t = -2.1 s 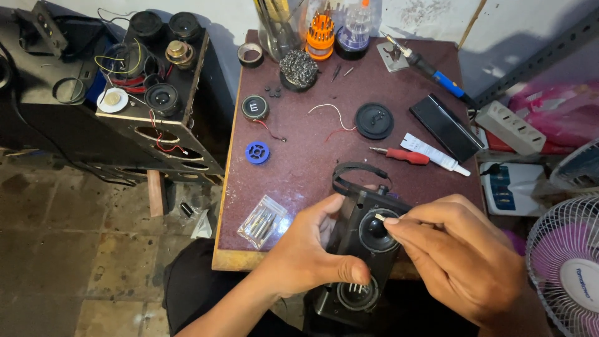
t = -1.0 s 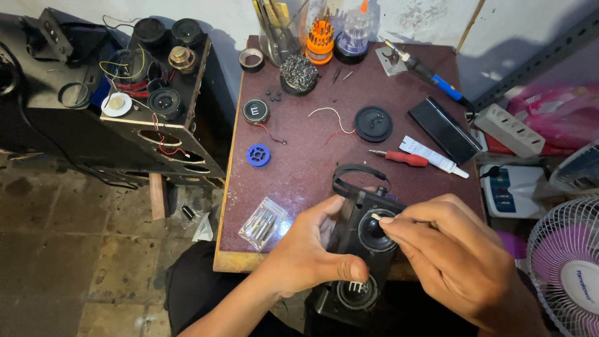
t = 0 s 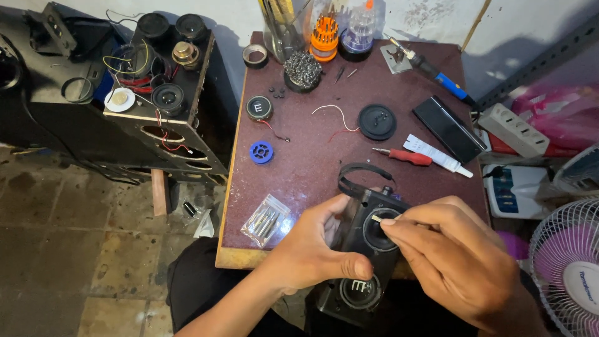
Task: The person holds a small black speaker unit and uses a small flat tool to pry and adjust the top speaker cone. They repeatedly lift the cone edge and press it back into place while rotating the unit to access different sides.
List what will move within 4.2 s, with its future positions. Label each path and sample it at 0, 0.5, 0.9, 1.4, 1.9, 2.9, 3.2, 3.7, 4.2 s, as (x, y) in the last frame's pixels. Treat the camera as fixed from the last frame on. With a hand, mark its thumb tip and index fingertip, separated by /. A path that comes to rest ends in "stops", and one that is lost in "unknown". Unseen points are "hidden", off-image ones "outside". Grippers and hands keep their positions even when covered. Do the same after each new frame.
small black speaker unit with strap: (366, 257) (364, 258) (363, 258) (363, 259) (369, 250) (378, 235) (378, 235) (379, 238) (381, 240)
small flat stick tool: (382, 220) (381, 221) (380, 222) (381, 222) (402, 208) (376, 211) stops
left hand: (365, 266)/(375, 218) (366, 268)/(379, 217) (364, 267)/(381, 215) (365, 266)/(382, 214) (368, 261)/(381, 204) (342, 206)/(371, 181) (343, 205)/(371, 183) (345, 205)/(374, 186) (345, 206)/(374, 192)
right hand: (396, 231)/(388, 224) (411, 232)/(386, 224) (406, 233)/(385, 224) (403, 230)/(385, 224) (414, 213)/(409, 208) (387, 216)/(382, 212) stops

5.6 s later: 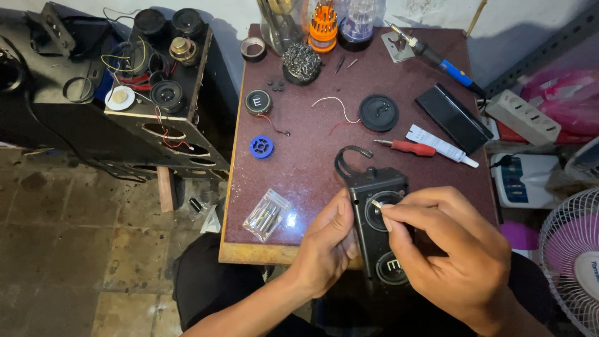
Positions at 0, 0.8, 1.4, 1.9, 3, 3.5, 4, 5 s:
small black speaker unit with strap: (385, 234) (385, 234) (386, 233) (379, 237) (376, 242) stops
small flat stick tool: (380, 206) (381, 205) (433, 164) hidden (421, 190) hidden hidden hidden
left hand: (348, 200)/(378, 191) (351, 201)/(379, 192) (352, 204)/(378, 186) (350, 203)/(380, 181) (356, 196)/(384, 204) (363, 197)/(374, 216) (367, 195)/(382, 214) (372, 196)/(385, 216)
right hand: (394, 210)/(389, 207) (396, 210)/(390, 207) (444, 162)/(444, 160) (419, 187)/(412, 186) (423, 169)/(422, 163) (386, 207)/(391, 178) (396, 195)/(394, 185) (397, 199)/(395, 197)

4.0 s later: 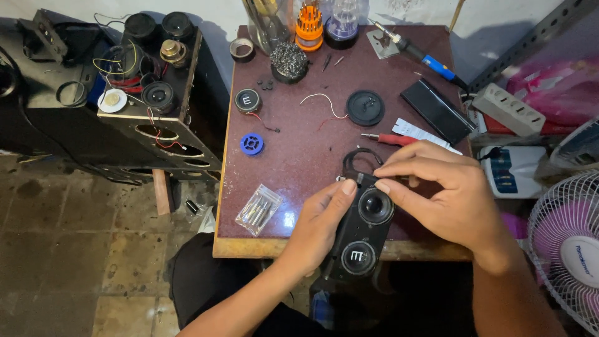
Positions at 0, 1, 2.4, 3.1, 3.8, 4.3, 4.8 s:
small black speaker unit with strap: (362, 229) (363, 231) (362, 231) (362, 232) (361, 247) (358, 232) (356, 234)
left hand: (352, 184)/(367, 202) (357, 185)/(371, 205) (358, 186)/(364, 208) (360, 186)/(370, 206) (353, 195)/(379, 202) (339, 187)/(363, 198) (339, 189)/(367, 191)
right hand: (378, 183)/(376, 173) (378, 186)/(376, 184) (373, 187)/(380, 187) (376, 191)/(380, 187) (398, 204)/(391, 196) (371, 211)/(363, 196) (372, 215)/(360, 203)

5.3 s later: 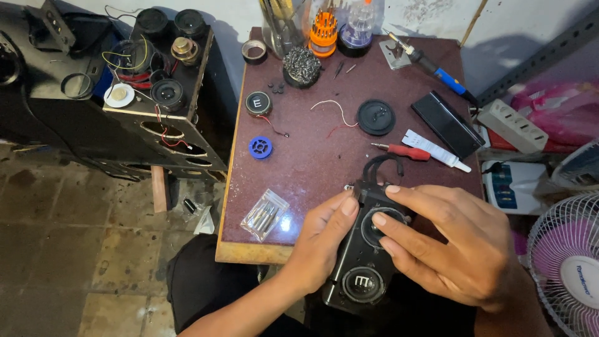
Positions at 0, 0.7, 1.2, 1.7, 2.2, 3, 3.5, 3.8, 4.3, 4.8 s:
right hand: (388, 238)/(378, 220) (382, 244)/(376, 221) (384, 244)/(377, 221) (386, 247)/(379, 221) (388, 248)/(378, 222) (384, 253)/(378, 220) (382, 255)/(379, 222) (379, 258)/(379, 221) (375, 266)/(379, 227) (392, 254)/(393, 210)

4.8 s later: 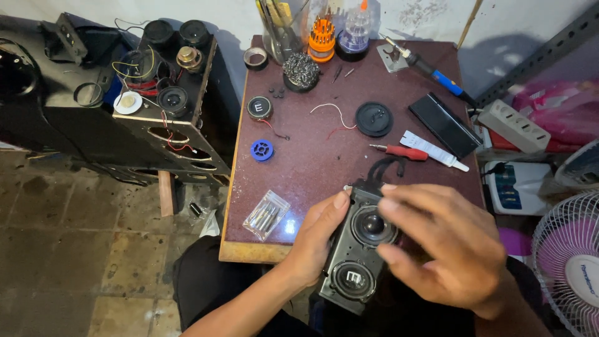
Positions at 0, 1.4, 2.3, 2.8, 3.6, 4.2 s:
small black speaker unit with strap: (359, 247) (365, 232) (356, 223) (347, 192) (370, 188) (360, 193)
left hand: (346, 197)/(373, 202) (342, 193)/(368, 186) (329, 182)/(357, 174) (312, 174)/(341, 159) (332, 179)/(332, 150) (327, 191)/(327, 155)
right hand: (384, 247)/(384, 205) (380, 193)/(370, 169) (391, 187)/(370, 153) (327, 243)/(352, 162) (365, 225)/(379, 147) (359, 227)/(371, 151)

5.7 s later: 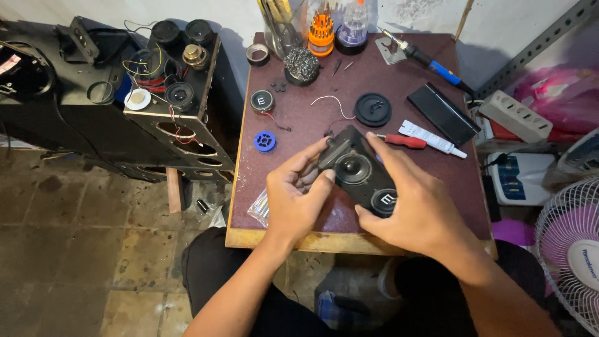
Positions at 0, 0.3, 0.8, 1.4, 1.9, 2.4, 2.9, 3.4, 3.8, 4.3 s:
small black speaker unit with strap: (361, 175) (368, 174) (364, 175) (358, 177) (359, 177) (356, 177) (362, 177) (372, 171) (366, 164) (368, 161)
left hand: (330, 173)/(327, 140) (328, 175)/(330, 146) (336, 177)/(329, 150) (331, 176)/(327, 154) (331, 174)/(329, 154) (329, 173)/(327, 152) (332, 174)/(331, 155) (329, 166)/(326, 148) (352, 179)/(324, 123) (363, 179)/(351, 132)
right hand: (362, 209)/(370, 134) (370, 212)/(373, 134) (369, 208)/(373, 135) (366, 209)/(369, 140) (365, 209)/(370, 140) (363, 208)/(367, 140) (368, 213)/(370, 139) (372, 208)/(379, 131) (357, 201)/(377, 126) (356, 195)/(379, 124)

